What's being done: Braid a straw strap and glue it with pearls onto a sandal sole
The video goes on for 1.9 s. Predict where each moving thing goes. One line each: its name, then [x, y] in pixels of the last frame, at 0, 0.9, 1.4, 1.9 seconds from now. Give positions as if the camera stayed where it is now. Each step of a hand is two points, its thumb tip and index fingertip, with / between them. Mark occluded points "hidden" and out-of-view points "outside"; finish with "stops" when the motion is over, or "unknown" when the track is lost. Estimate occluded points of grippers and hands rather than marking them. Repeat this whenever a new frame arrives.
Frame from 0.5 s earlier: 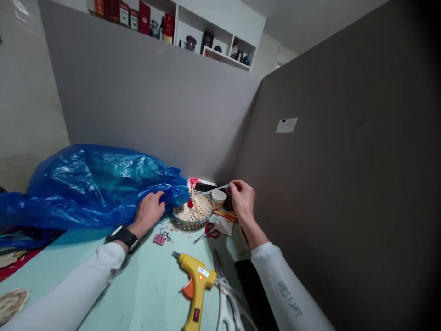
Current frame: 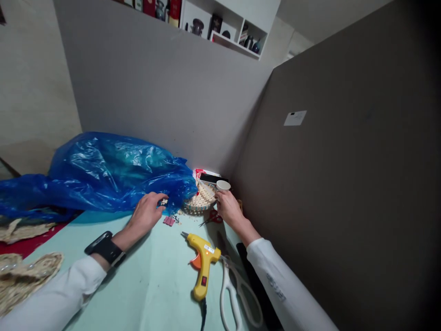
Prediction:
yellow hot glue gun: [205, 253] hidden hidden [172, 238]
left hand: [169, 205]/[167, 198] [157, 280]/[169, 260] unknown

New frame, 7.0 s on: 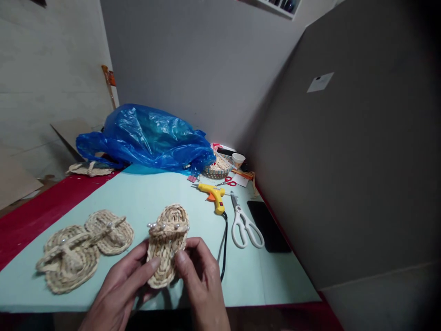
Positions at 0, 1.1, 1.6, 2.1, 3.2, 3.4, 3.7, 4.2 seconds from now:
straw sandal with pearl-row strap: [167, 245] [171, 273] [154, 247] [175, 227] [159, 227] [160, 222] [122, 217] [97, 193]
straw sandal with thin straps: [69, 258] [69, 258] [69, 258] [69, 258] [78, 265] [82, 262] [54, 211] [52, 227]
straw sandal with thin straps: [110, 231] [110, 231] [110, 231] [110, 231] [115, 233] [114, 229] [51, 182] [34, 206]
left hand: [164, 248]/[164, 235] [173, 269]/[174, 259] unknown
right hand: [178, 249]/[174, 255] [170, 272]/[176, 287] [159, 243]/[161, 252] [178, 219]/[184, 234] [156, 216]/[173, 232] [155, 213]/[174, 228] [122, 206]/[137, 221] [98, 188]/[101, 197]

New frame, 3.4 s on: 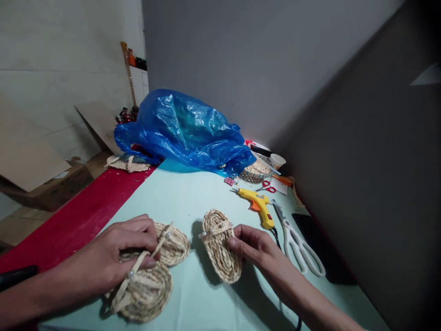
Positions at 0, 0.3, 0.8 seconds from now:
straw sandal with pearl-row strap: [222, 246] [178, 234] [139, 194]
straw sandal with thin straps: [143, 288] [105, 219] [100, 231]
straw sandal with thin straps: [167, 245] [100, 185] [81, 208]
left hand: [154, 251]/[149, 265] [89, 202]/[99, 206] [58, 230]/[78, 225]
right hand: [224, 238]/[233, 251] [182, 224]/[190, 237] [141, 189]/[143, 199]

